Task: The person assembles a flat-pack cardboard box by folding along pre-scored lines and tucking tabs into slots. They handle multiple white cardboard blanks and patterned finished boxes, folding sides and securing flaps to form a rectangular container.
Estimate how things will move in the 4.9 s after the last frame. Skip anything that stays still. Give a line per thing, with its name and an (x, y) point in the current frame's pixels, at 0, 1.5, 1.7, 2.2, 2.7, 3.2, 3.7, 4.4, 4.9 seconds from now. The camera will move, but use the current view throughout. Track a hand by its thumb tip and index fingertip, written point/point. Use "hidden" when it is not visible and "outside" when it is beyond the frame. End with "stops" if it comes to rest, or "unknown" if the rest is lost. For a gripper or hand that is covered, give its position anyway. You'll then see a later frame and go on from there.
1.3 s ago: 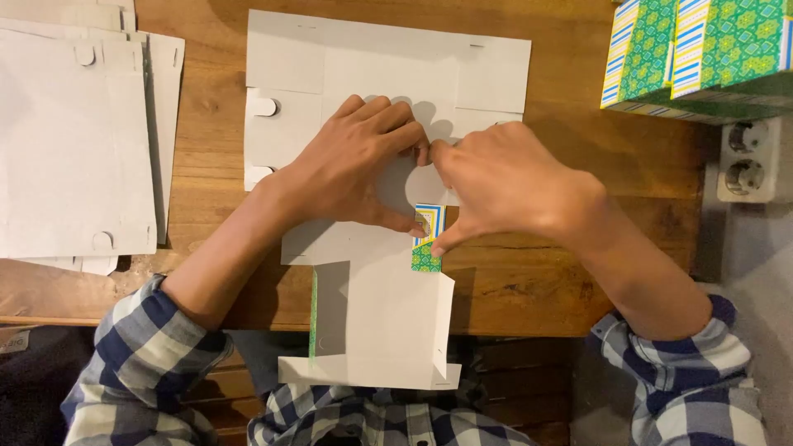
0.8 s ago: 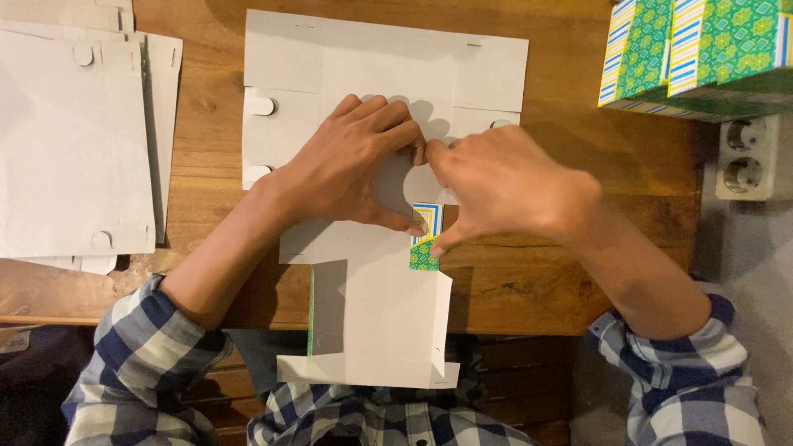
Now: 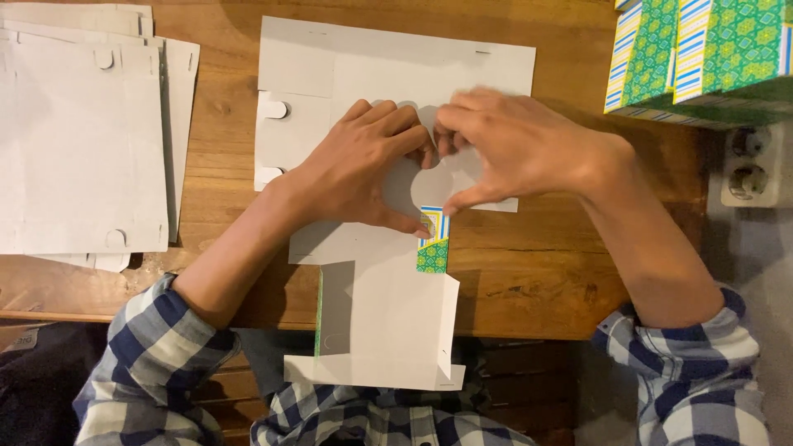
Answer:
white and green patterned cardboard box blank: (389, 208) (390, 207) (389, 207) (391, 206) (390, 208) (373, 214) (401, 214) (401, 207) (403, 207)
left hand: (428, 238)/(420, 165) (428, 230)/(434, 136) (425, 231)/(420, 161) (431, 234)/(422, 162) (364, 158)/(360, 141) (301, 298)/(315, 242) (359, 249)/(369, 242) (336, 205)/(339, 155) (341, 213)/(342, 157)
right hand: (449, 214)/(452, 155) (428, 285)/(395, 99) (434, 265)/(411, 73) (436, 230)/(433, 39) (427, 278)/(391, 111) (429, 273)/(369, 132) (421, 257)/(382, 141) (355, 225)/(362, 119) (356, 221)/(360, 114)

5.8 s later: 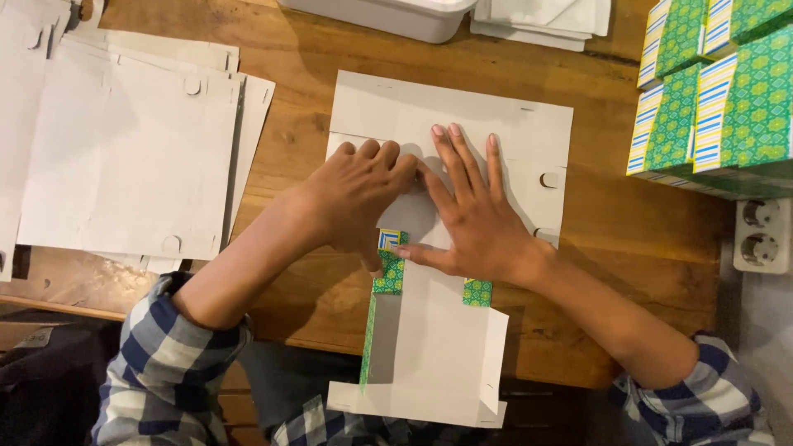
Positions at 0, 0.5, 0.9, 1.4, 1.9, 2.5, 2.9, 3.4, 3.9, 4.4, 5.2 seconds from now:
white and green patterned cardboard box blank: (440, 240) (441, 239) (440, 241) (440, 240) (441, 240) (440, 240) (440, 240) (439, 239) (435, 240) (456, 235) (427, 246)
left hand: (371, 280)/(398, 182) (379, 253)/(397, 186) (381, 233)/(396, 186) (372, 282)/(399, 181) (367, 288)/(403, 172) (375, 244)/(400, 191) (368, 240)/(398, 191) (368, 289)/(403, 186) (367, 263)/(408, 249) (358, 251)/(366, 245) (369, 168)/(346, 129)
right hand: (394, 252)/(414, 158) (395, 253)/(415, 162) (396, 252)/(410, 157) (395, 253)/(414, 159) (395, 252)/(412, 159) (396, 252)/(413, 160) (396, 251)/(411, 159) (395, 250)/(408, 157) (497, 275)/(452, 251) (550, 266)/(552, 262) (498, 245)/(522, 255)

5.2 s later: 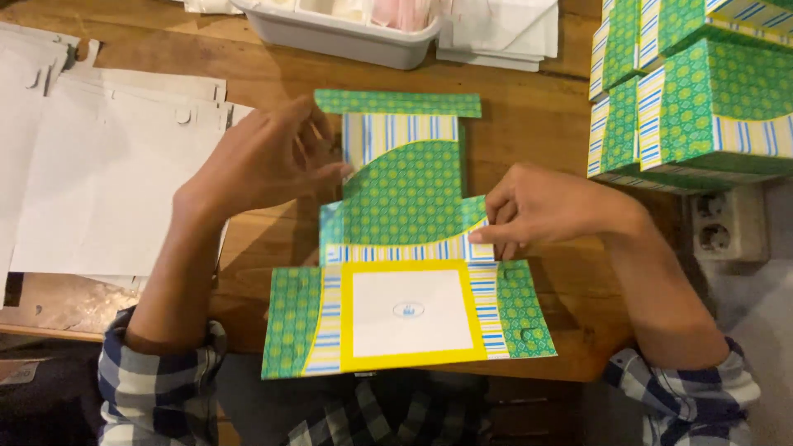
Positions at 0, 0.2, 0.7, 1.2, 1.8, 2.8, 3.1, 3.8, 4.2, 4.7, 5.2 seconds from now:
white and green patterned cardboard box blank: (406, 248) (416, 248) (407, 224) (404, 225) (406, 228) (406, 234) stops
left hand: (349, 178)/(326, 145) (388, 229)/(387, 176) (387, 194)/(390, 134) (416, 237)/(440, 196) (395, 176)/(369, 104) (432, 259)/(447, 188) (430, 259)/(448, 219) (427, 269)/(446, 230) (426, 271)/(448, 221) stops
right hand: (472, 243)/(495, 252) (472, 250)/(499, 262) (468, 204)/(480, 227) (463, 212)/(490, 230) (472, 214)/(492, 222) (459, 210)/(463, 226) (464, 215)/(459, 209) (453, 215)/(453, 105) (449, 240)/(449, 106) (439, 267)/(438, 119) (451, 223)/(463, 90)

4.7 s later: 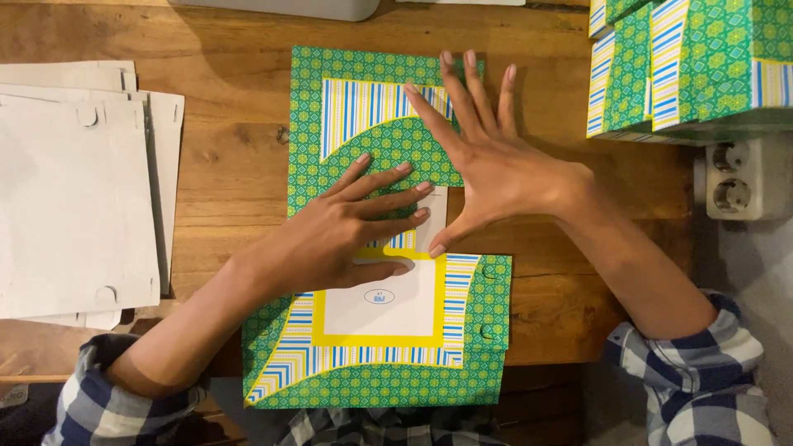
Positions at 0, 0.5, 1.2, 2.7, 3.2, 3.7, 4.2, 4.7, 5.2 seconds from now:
white and green patterned cardboard box blank: (380, 234) (380, 233) (382, 246) (399, 205) (402, 208) (402, 209) (406, 214) (408, 220) (408, 221)
left hand: (408, 273)/(429, 217) (407, 270)/(429, 214) (343, 165)/(378, 136) (325, 186)/(285, 202) (324, 188)/(329, 168) (312, 164)/(319, 165) (347, 200)/(363, 175) (345, 168)/(346, 138) (353, 174)/(345, 137)
right hand: (428, 259)/(411, 86) (438, 208)/(440, 43) (432, 253)/(408, 84) (386, 207)/(374, 104) (388, 210)/(376, 104) (387, 209)/(371, 107) (389, 226)/(366, 116) (375, 215)/(361, 123) (374, 214)/(360, 124)

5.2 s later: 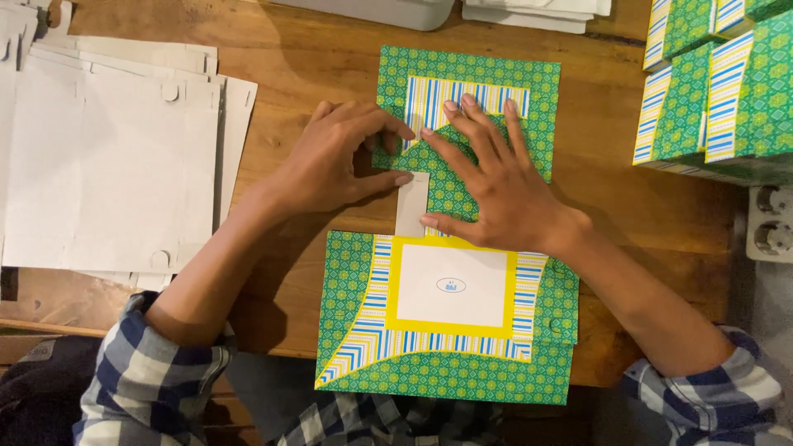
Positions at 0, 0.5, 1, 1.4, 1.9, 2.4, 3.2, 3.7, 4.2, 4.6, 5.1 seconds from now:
left hand: (408, 179)/(407, 143) (402, 219)/(415, 142) (406, 235)/(419, 137) (404, 176)/(412, 131) (404, 213)/(415, 136) (401, 235)/(417, 132) (401, 171)/(411, 135) (404, 205)/(413, 134) (400, 236)/(418, 132) (396, 224)/(415, 128) (401, 172)/(412, 137)

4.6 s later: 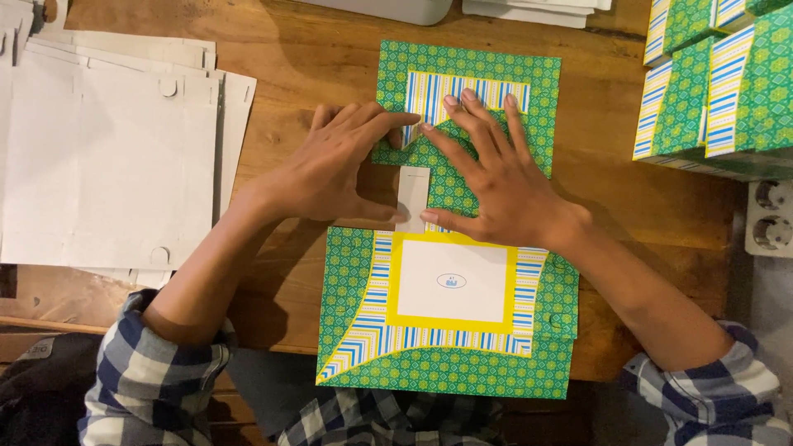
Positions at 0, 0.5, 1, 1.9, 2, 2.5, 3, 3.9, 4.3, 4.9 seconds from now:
white and green patterned cardboard box blank: (457, 224) (457, 224) (455, 224) (455, 224) (461, 219) (423, 233) (449, 146) (446, 178) (429, 217) (426, 235)
left hand: (396, 220)/(415, 123) (401, 168)/(412, 132) (399, 220)/(419, 139) (371, 192)/(384, 186) (382, 193)/(391, 177) (327, 92)/(305, 96) (375, 156)/(352, 136) (416, 197)/(425, 160) (411, 243)/(447, 201) (417, 267)/(462, 200)
right hand: (424, 214)/(422, 127) (424, 214)/(422, 127) (450, 206)/(429, 135) (542, 213)/(506, 147) (552, 217)/(501, 162) (551, 212)/(532, 208) (515, 191)/(523, 230) (473, 202)/(497, 206) (549, 186)/(566, 156) (550, 165)/(550, 147)

